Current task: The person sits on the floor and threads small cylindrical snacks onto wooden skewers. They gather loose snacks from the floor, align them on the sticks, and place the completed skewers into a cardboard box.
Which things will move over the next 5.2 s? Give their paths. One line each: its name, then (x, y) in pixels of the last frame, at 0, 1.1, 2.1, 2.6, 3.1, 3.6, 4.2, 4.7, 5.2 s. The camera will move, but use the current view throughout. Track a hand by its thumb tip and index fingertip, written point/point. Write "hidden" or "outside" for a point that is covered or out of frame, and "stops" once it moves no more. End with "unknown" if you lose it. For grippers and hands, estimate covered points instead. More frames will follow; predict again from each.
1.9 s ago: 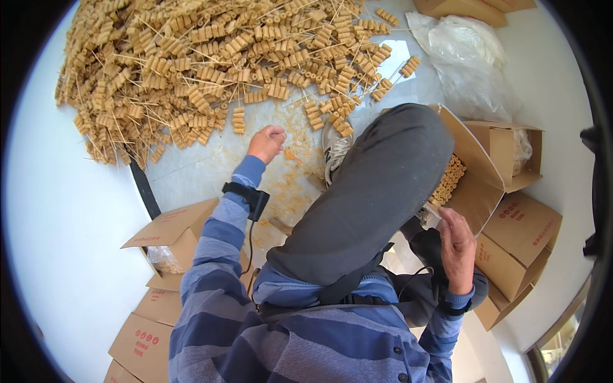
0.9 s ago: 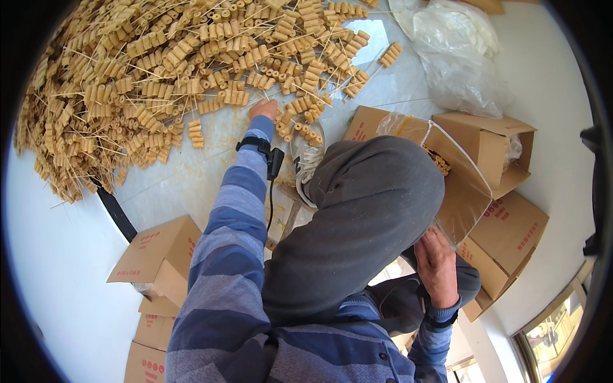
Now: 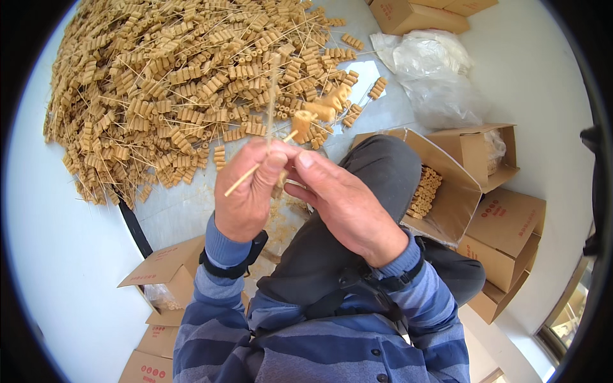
first bunch of snack skewers: (316, 110) (348, 147) (469, 129) (459, 140) (455, 137) (442, 108) (481, 123) (503, 140) (459, 209)
left hand: (271, 151)/(284, 150) (319, 210)/(323, 204) (310, 129)/(309, 131) (331, 124)/(329, 126) (302, 108)/(290, 111) (291, 107)/(273, 114) (322, 200)/(321, 189) (324, 204)/(343, 185) (388, 280)/(425, 271)
right hand: (308, 154)/(277, 152) (365, 196)/(347, 209) (462, 165)/(451, 177) (450, 173)/(441, 187) (443, 180)/(432, 190) (419, 144)/(375, 135) (429, 144)/(388, 137) (467, 170)/(430, 163) (428, 242)/(396, 245)

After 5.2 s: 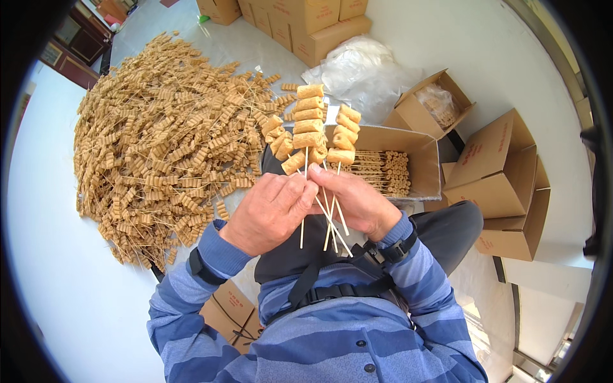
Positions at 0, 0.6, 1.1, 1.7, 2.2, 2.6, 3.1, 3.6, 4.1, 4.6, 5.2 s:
first bunch of snack skewers: (316, 132) (363, 134) (340, 158) (332, 173) (322, 176) (316, 186) (313, 185) (314, 186) (310, 186) (301, 189) (303, 195)
left hand: (300, 207)/(314, 183) (318, 219)/(327, 199) (269, 144)/(306, 135) (275, 167)/(308, 151) (258, 166)/(293, 153) (256, 172)/(298, 156) (261, 173)/(300, 165) (262, 177)/(296, 170) (260, 173)/(295, 167) (238, 175)/(280, 154) (250, 183)/(301, 161)
right hand: (313, 166)/(293, 179) (341, 172)/(330, 179) (337, 195)/(321, 203) (329, 215)/(317, 229) (339, 212)/(325, 225) (337, 223)/(311, 238) (331, 220)/(317, 238) (330, 218)/(314, 235) (326, 217)/(324, 246) (333, 223)/(312, 236) (328, 229)/(311, 246)

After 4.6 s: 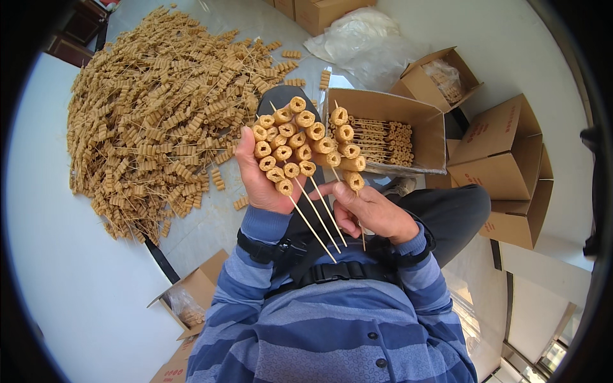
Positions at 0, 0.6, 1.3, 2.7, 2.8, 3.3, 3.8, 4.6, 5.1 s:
first bunch of snack skewers: (303, 146) (304, 154) (314, 155) (410, 127) (405, 132) (379, 154) (375, 160) stops
left hand: (234, 129)/(281, 108) (247, 138)/(304, 118) (256, 141)/(310, 127) (411, 144)/(414, 105) (406, 149)/(411, 112) (382, 170)/(387, 140) (375, 173)/(381, 143) (370, 177)/(373, 146) (368, 172)/(369, 144)
right hand: (338, 184)/(313, 199) (332, 192)/(311, 212) (341, 181)/(333, 208) (477, 117)/(467, 110) (474, 116)/(463, 111) (465, 120)/(459, 115) (411, 160)/(411, 163) (391, 178)/(394, 173) (395, 164)/(402, 165)

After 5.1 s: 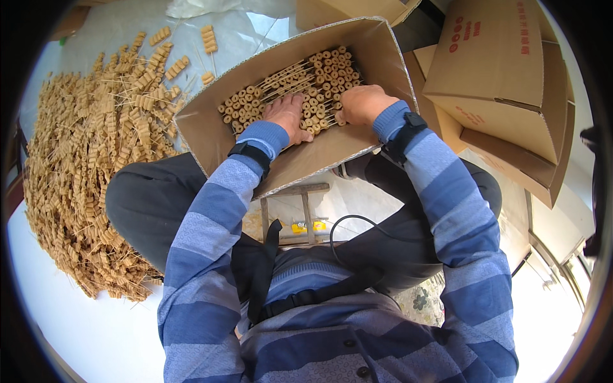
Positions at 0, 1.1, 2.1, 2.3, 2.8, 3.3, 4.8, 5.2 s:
first bunch of snack skewers: (311, 115) (287, 143) hidden hidden hidden hidden hidden hidden
second bunch of snack skewers: hidden hidden hidden hidden hidden (146, 186) (96, 268) (100, 258)
single snack skewer: hidden hidden (216, 198) (206, 168) hidden hidden hidden hidden
left hand: (309, 138)/(298, 95) (264, 114)/(248, 64) (233, 180)/(240, 179) (220, 187)/(221, 183) (154, 192)/(145, 201) (158, 194)/(162, 194) (129, 306)/(147, 315) (163, 287)/(176, 295)
right hand: (342, 116)/(354, 110) (361, 105)/(369, 97) (197, 247)/(203, 239) (197, 240)/(197, 232) (195, 236)/(198, 229) (201, 235)/(200, 226) (108, 252)/(109, 250) (128, 291)/(134, 273)

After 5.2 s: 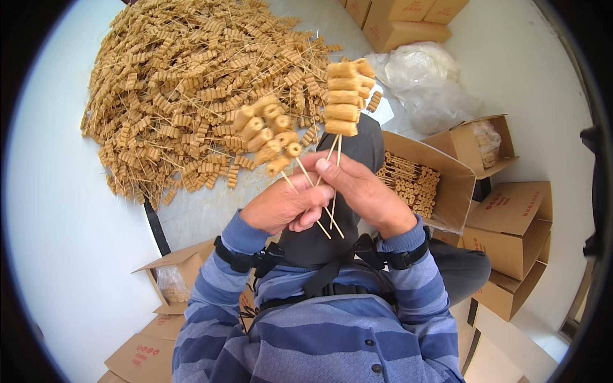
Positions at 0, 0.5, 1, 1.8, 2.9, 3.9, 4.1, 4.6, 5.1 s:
second bunch of snack skewers: (308, 117) (319, 142) (346, 115) (343, 120) (443, 174) (430, 176) (425, 182) (420, 188) (418, 214)
left hand: (325, 190)/(322, 206) (355, 232)/(347, 241) (245, 169)/(245, 162) (247, 144)/(237, 140) (419, 176)/(429, 154) (389, 175)/(416, 152) (386, 174)/(410, 156) (394, 197)/(416, 171) (400, 224)/(428, 192)
right hand: (323, 159)/(302, 158) (309, 200)/(301, 197) (339, 145)/(330, 154) (335, 170)/(327, 167) (420, 217)/(406, 211) (425, 217)/(401, 219) (418, 227)/(392, 233) (409, 236)/(384, 241) (465, 193)/(445, 183)

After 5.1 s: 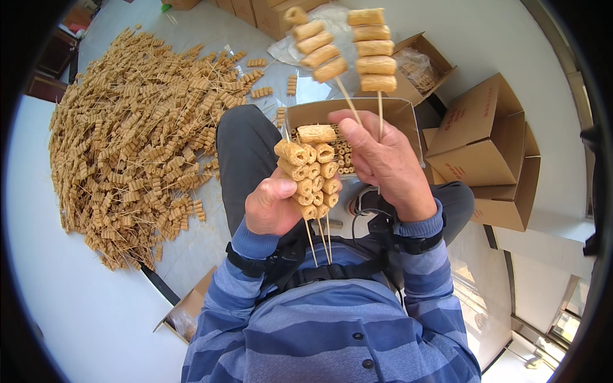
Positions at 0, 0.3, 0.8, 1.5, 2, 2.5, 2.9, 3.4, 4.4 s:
second bunch of snack skewers: (311, 168) (313, 168) (278, 157) (286, 145) (274, 158) (278, 152) (280, 156) (270, 158) (368, 129)
left hand: (285, 186)/(324, 141) (297, 188)/(322, 143) (249, 178)/(288, 126) (238, 164)/(271, 114) (238, 170)/(286, 121) (215, 174)/(271, 115) (228, 164)/(273, 121) (215, 158)/(282, 120) (363, 141)/(370, 103)
right hand: (348, 122)/(333, 123) (329, 138)/(331, 143) (356, 149)/(342, 167) (337, 197)/(327, 207) (383, 158)/(363, 166) (332, 189)/(315, 209) (325, 201)/(306, 231) (311, 206)/(292, 239) (396, 159)/(396, 151)

